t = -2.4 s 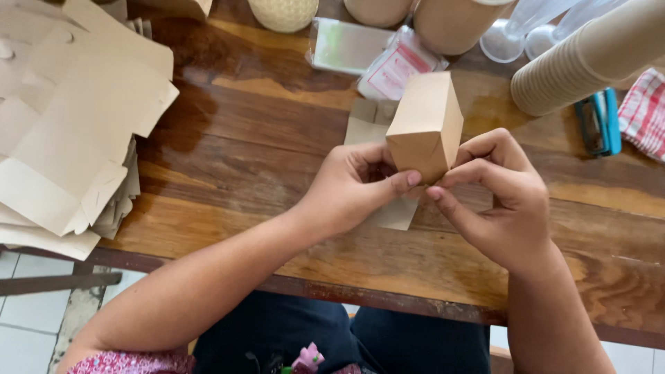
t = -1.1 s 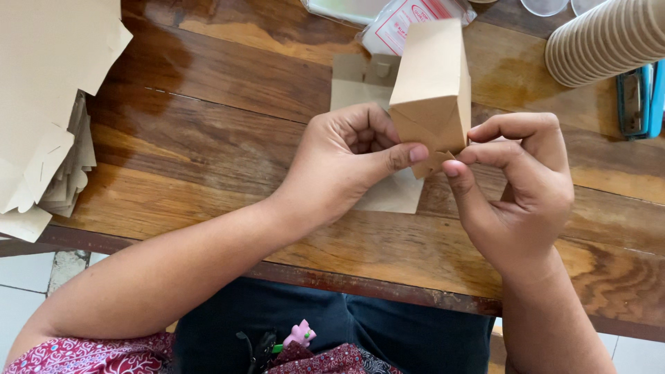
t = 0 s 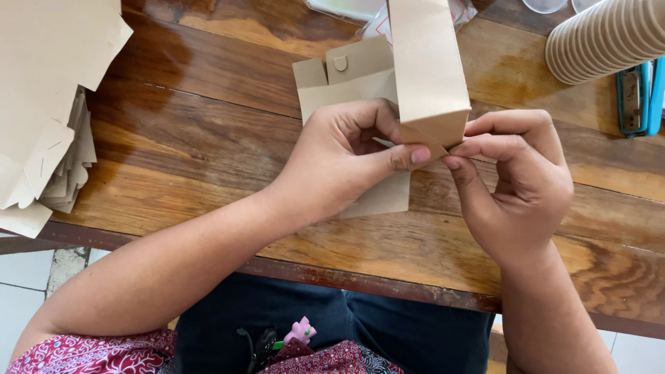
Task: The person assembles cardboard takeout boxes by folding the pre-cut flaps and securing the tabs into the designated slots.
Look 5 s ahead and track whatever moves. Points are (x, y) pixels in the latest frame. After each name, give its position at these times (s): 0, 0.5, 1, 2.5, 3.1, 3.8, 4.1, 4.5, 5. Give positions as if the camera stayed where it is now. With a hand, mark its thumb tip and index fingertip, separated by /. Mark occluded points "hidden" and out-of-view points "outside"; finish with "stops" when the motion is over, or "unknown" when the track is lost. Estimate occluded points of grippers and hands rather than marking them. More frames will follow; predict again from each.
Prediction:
brown cardboard takeout box: (407, 99) (389, 118) (398, 124) (461, 65) (438, 112) (444, 92) (429, 96) (430, 94) (488, 96)
left hand: (426, 156)/(398, 152) (433, 179)/(431, 135) (430, 197)/(428, 171) (449, 165)/(416, 92) (382, 101)/(372, 111) (386, 84)/(374, 98) (368, 63)/(371, 49) (378, 69)/(363, 6) (540, 96)/(512, 98)
right hand: (453, 146)/(459, 151) (444, 153)/(452, 156) (498, 130)/(498, 136) (492, 98)/(485, 95) (460, 118)/(473, 162) (521, 78)/(517, 79) (498, 82)/(506, 77) (489, 89)/(550, 32) (500, 115)/(573, 57)

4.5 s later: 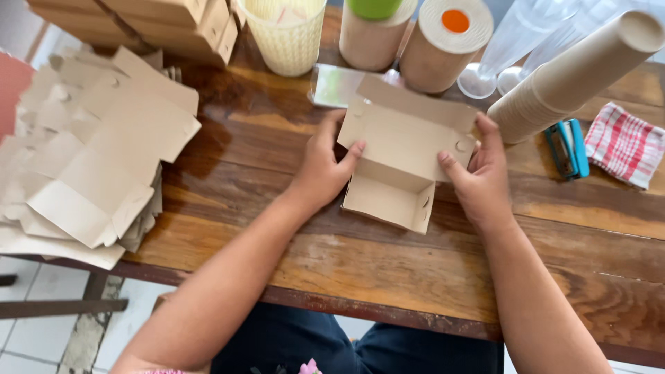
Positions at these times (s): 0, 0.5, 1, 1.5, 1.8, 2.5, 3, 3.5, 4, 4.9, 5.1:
brown cardboard takeout box: (400, 154) (433, 151) (403, 160) (398, 144) (399, 147) (395, 151) (395, 148) (393, 152) (392, 153) (393, 148) (390, 146)
left hand: (361, 139)/(348, 104) (451, 147)/(444, 151) (450, 182)/(441, 177) (431, 155)/(426, 159) (440, 160)/(433, 163) (446, 166)/(440, 165) (447, 167)/(441, 163) (452, 171)/(446, 164) (448, 167)/(443, 160) (454, 176)/(442, 165) (447, 175)/(436, 173)
right hand: (443, 149)/(475, 111) (453, 166)/(485, 125) (436, 177)/(462, 153) (452, 164)/(458, 160) (456, 165)/(463, 166) (448, 166)/(456, 168) (449, 166)/(454, 168) (450, 165)/(455, 164) (449, 161)/(459, 165) (445, 164)/(456, 162) (455, 162)/(462, 161)

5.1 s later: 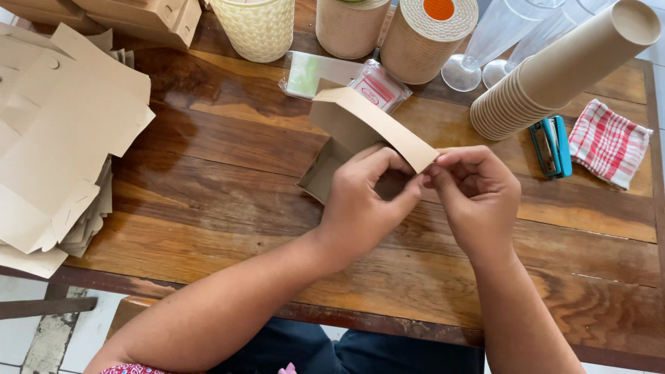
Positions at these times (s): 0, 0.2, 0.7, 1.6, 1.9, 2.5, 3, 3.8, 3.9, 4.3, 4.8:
brown cardboard takeout box: (366, 145) (372, 151) (398, 165) (432, 201) (441, 203) (433, 197) (435, 196) (436, 194) (435, 195) (440, 191) (430, 186)
left hand: (425, 179)/(413, 177) (430, 193)/(414, 197) (445, 229)/(432, 226) (415, 173)/(419, 167) (417, 171)/(415, 169) (420, 171)/(411, 164) (422, 179)/(421, 178) (426, 185)/(421, 185) (424, 184)/(421, 185) (424, 182)/(421, 184) (436, 190)/(428, 174)
right hand: (435, 163)/(442, 162) (463, 154)/(446, 144) (442, 176)/(441, 132) (483, 168)/(464, 163) (468, 167)/(444, 171) (447, 177)/(456, 180) (434, 188)/(445, 191) (437, 189)/(452, 190) (434, 189)/(449, 190) (434, 189)/(449, 190) (446, 182)/(454, 163)

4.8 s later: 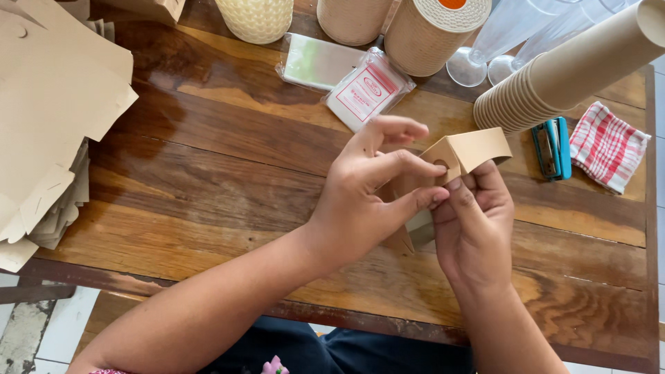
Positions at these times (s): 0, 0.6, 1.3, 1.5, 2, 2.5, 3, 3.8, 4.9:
brown cardboard takeout box: (436, 185) (440, 188) (434, 192) (433, 189) (448, 183) (403, 154) (384, 147) (379, 114) (436, 136)
left hand: (445, 190)/(438, 173) (444, 195)/(439, 153) (439, 183)/(427, 154) (439, 180)/(423, 158) (443, 198)/(436, 148) (383, 111)/(373, 95) (345, 92)/(362, 75) (311, 90)/(303, 82) (395, 137)/(414, 108)
right hand: (452, 180)/(460, 160) (451, 177)/(448, 153) (461, 177)/(447, 182) (450, 184)/(454, 190) (443, 186)/(445, 197) (514, 163)/(515, 153) (435, 148)/(444, 122) (367, 212)/(472, 125) (398, 183)/(504, 116)

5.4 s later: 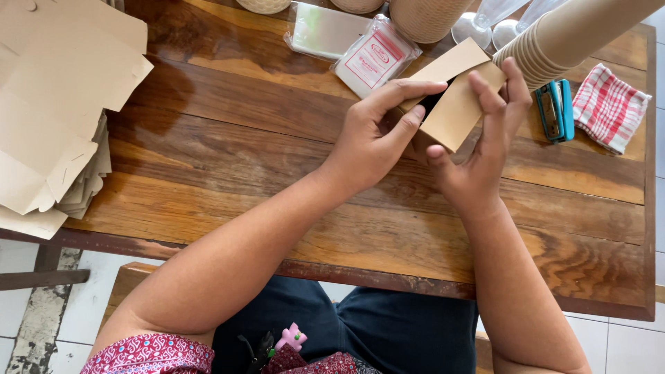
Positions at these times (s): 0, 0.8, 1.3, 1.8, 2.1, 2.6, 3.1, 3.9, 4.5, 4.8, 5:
brown cardboard takeout box: (452, 99) (458, 107) (455, 106) (453, 108) (451, 116) (450, 103) (448, 101) (423, 108) (424, 115) (409, 125) (412, 129)
left hand: (419, 107)/(443, 88) (412, 95)/(442, 108) (411, 99)/(436, 106) (430, 126)/(441, 110) (425, 125)/(442, 111) (417, 114)/(429, 80) (419, 125)/(409, 46) (399, 128)/(391, 89) (401, 130)/(410, 89) (403, 144)/(407, 116) (399, 155)/(412, 98)
right hand: (432, 148)/(469, 79) (434, 137)/(437, 134) (424, 143)/(422, 136) (431, 145)/(429, 145) (436, 147)/(429, 150) (447, 145)/(470, 98) (458, 134)/(481, 84) (443, 133)/(460, 93) (427, 137)/(438, 100) (415, 148)/(417, 114) (410, 150)/(418, 95)

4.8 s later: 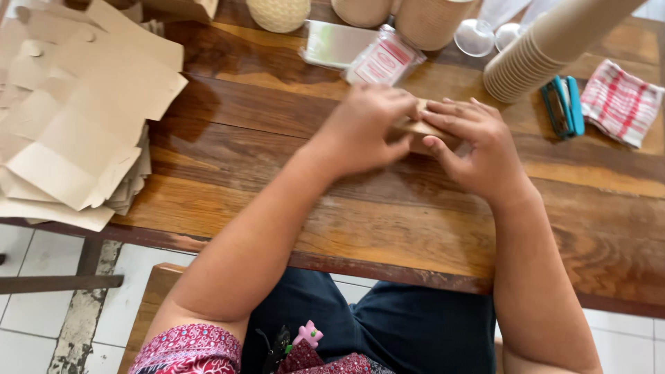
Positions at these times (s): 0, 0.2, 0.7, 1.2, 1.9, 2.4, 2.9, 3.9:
brown cardboard takeout box: (416, 125) (420, 129) (420, 129) (454, 118) (449, 126) (426, 108) (391, 100) (416, 134)
left hand: (411, 142)/(413, 116) (409, 155)/(419, 101) (399, 154)/(423, 103) (432, 142)/(450, 98) (428, 156)/(458, 98) (442, 131)/(418, 66) (345, 53)/(388, 69) (399, 84)/(444, 103)
right hand: (422, 145)/(423, 113) (417, 148)/(423, 96) (429, 162)/(431, 100) (436, 130)/(483, 84) (461, 111)/(474, 79) (460, 125)/(473, 72) (396, 162)/(407, 104) (444, 114)/(447, 109)

